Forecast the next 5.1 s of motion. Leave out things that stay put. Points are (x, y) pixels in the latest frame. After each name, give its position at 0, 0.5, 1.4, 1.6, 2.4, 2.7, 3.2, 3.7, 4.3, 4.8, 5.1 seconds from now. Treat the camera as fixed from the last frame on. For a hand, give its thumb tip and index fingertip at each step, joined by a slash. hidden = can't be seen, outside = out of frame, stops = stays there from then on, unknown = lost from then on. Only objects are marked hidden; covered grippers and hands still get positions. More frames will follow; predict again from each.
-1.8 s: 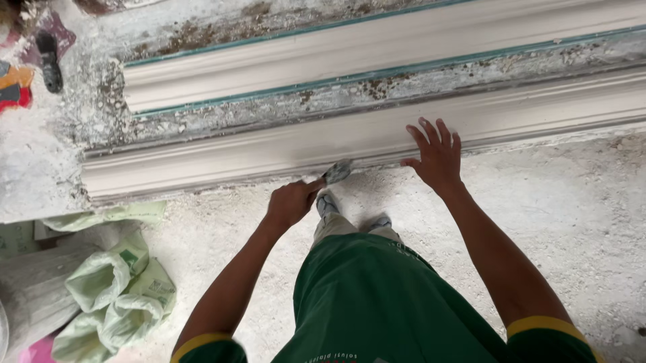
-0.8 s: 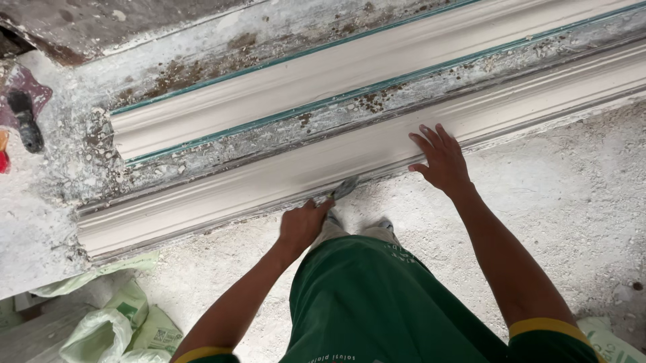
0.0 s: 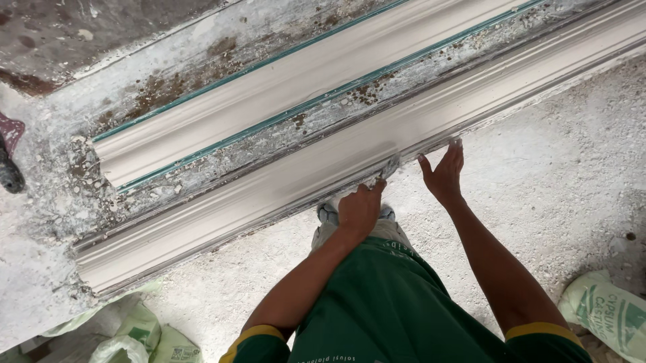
metal putty scraper: (385, 173) (364, 187) (364, 176) (381, 164) (339, 182) (376, 171) (401, 166) (393, 172) (394, 170) (403, 166) (427, 156)
left hand: (372, 197)/(381, 180) (357, 207)/(362, 193) (356, 199)/(361, 185) (371, 184)/(375, 173) (336, 201)/(336, 191) (365, 190)/(368, 179) (390, 189)/(395, 174) (385, 195)/(388, 178) (386, 192)/(391, 177) (393, 190)/(400, 172) (416, 180)/(423, 164)
right hand: (415, 154)/(450, 131) (418, 155)/(449, 131) (438, 151)/(449, 127) (441, 135)/(456, 99) (442, 135)/(448, 91) (448, 135)/(456, 91) (451, 139)/(460, 95) stops

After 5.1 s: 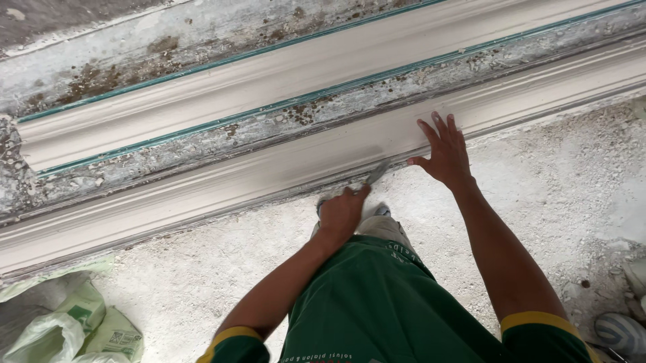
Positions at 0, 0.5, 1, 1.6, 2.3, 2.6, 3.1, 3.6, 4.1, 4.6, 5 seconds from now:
metal putty scraper: (371, 178) (387, 175) (386, 175) (406, 168) (364, 176) (352, 177) (378, 175) (391, 177) (381, 180) (386, 178) (442, 159)
left hand: (357, 201)/(367, 185) (375, 195)/(382, 182) (374, 196)/(383, 181) (390, 191)/(400, 176) (356, 194)/(358, 186) (347, 193)/(349, 185) (366, 195)/(370, 186) (376, 206)/(386, 188) (372, 204)/(377, 192) (376, 202)/(381, 190) (433, 180)/(437, 171)
right hand: (406, 164)/(420, 121) (406, 164)/(420, 121) (442, 151)/(468, 119) (436, 156)/(461, 125) (469, 141)/(482, 104) (468, 139)/(479, 103) (472, 142)/(485, 107) (484, 143)/(497, 109) (482, 146)/(496, 112) (483, 145)/(497, 111) (482, 141)/(500, 105)

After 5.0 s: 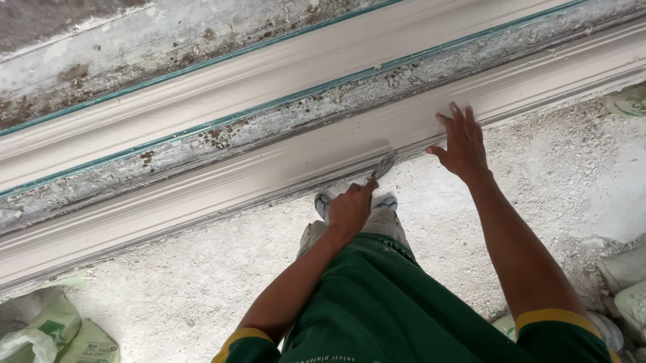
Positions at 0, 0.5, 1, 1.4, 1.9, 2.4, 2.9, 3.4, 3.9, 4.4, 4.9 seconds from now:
metal putty scraper: (378, 172) (382, 170) (395, 167) (373, 173) (390, 162) (386, 155) (401, 150) (410, 149) (403, 151) (398, 153) (406, 150)
left hand: (370, 194)/(375, 184) (371, 194)/(377, 181) (382, 191)/(391, 176) (364, 195)/(370, 185) (379, 181)/(385, 171) (382, 170)/(382, 162) (394, 170)/(396, 160) (401, 169)/(401, 158) (393, 172)/(395, 160) (393, 170)/(393, 162) (400, 169)/(400, 159)
right hand: (425, 150)/(440, 114) (432, 142)/(475, 124) (450, 150)/(470, 128) (451, 156)/(468, 127) (448, 160)/(457, 134) (498, 129)/(521, 102) (503, 127)/(521, 99) (508, 132)/(518, 103) stops

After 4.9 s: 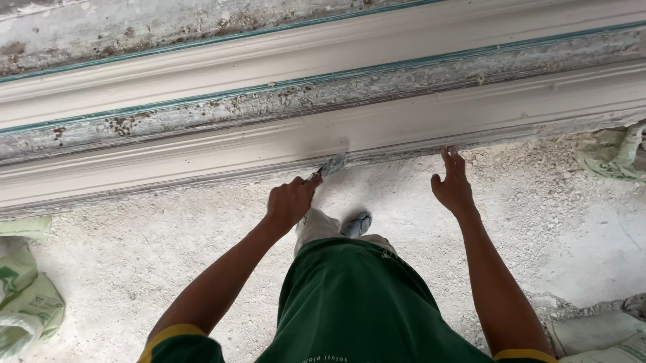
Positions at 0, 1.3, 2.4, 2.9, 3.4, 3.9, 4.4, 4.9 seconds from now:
metal putty scraper: (325, 169) (337, 183) (451, 158) (377, 167) (384, 163) (427, 155) (464, 150) (474, 145)
left hand: (314, 187)/(319, 177) (326, 201)/(332, 188) (436, 176)/(444, 169) (368, 181)/(372, 172) (377, 178)/(380, 168) (418, 172)/(422, 162) (449, 165)/(452, 157) (465, 163)/(471, 153)
right hand: (436, 174)/(445, 143) (457, 186)/(470, 167) (466, 184)/(464, 184) (493, 173)/(496, 175) (508, 178)/(502, 184) (512, 163)/(506, 157) (486, 163)/(491, 142) (502, 168)/(505, 150)

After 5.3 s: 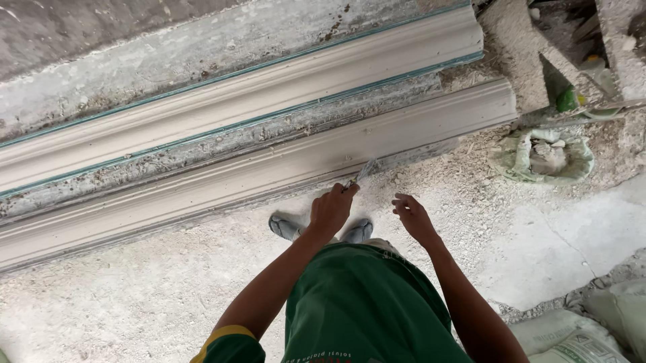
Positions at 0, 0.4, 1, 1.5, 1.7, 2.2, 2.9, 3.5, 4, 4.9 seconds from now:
metal putty scraper: (360, 176) (352, 177) (263, 232) (232, 265) (257, 258) (320, 236) (332, 210) (336, 198) (342, 185) (345, 182)
long gray-edged mold with plaster cornice: (151, 207) (151, 207) (151, 207) (151, 207) (151, 207) (151, 207) (146, 206) (164, 192) (177, 191) (177, 191)
left hand: (351, 196)/(358, 188) (350, 192)/(359, 178) (276, 248)/(258, 241) (247, 273)/(231, 273) (273, 265)/(259, 266) (329, 246)/(315, 243) (337, 227)/(326, 216) (327, 220)/(329, 202) (322, 200)/(332, 187) (333, 194)/(344, 183)
right hand: (396, 200)/(394, 192) (409, 203)/(406, 194) (311, 204)/(311, 211) (286, 212)/(288, 216) (314, 202)/(316, 205) (427, 157)/(434, 164) (481, 107)/(472, 108) (470, 105)/(458, 114) (440, 166)/(453, 148) (435, 166)/(453, 146)

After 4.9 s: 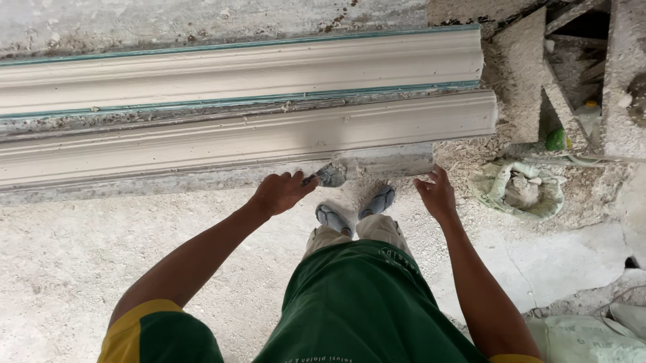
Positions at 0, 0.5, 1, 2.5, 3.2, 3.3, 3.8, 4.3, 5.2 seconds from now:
metal putty scraper: (323, 176) (327, 176) (344, 176) (374, 172) (365, 173) (377, 173) (392, 173) (396, 171) (405, 171)
left hand: (308, 186)/(321, 177) (306, 186)/(322, 178) (325, 186)/(340, 176) (353, 182)/(366, 170) (346, 183)/(361, 173) (360, 181)/(371, 171) (371, 182)/(385, 172) (373, 182)/(385, 171) (386, 179)/(394, 170)
right hand: (414, 179)/(437, 163) (416, 178)/(437, 165) (420, 174)/(434, 167) (423, 172)/(436, 168) (423, 170)/(435, 169) (424, 170)/(434, 168) (432, 173)/(432, 167) (432, 177)/(429, 171) (433, 185)/(431, 170)

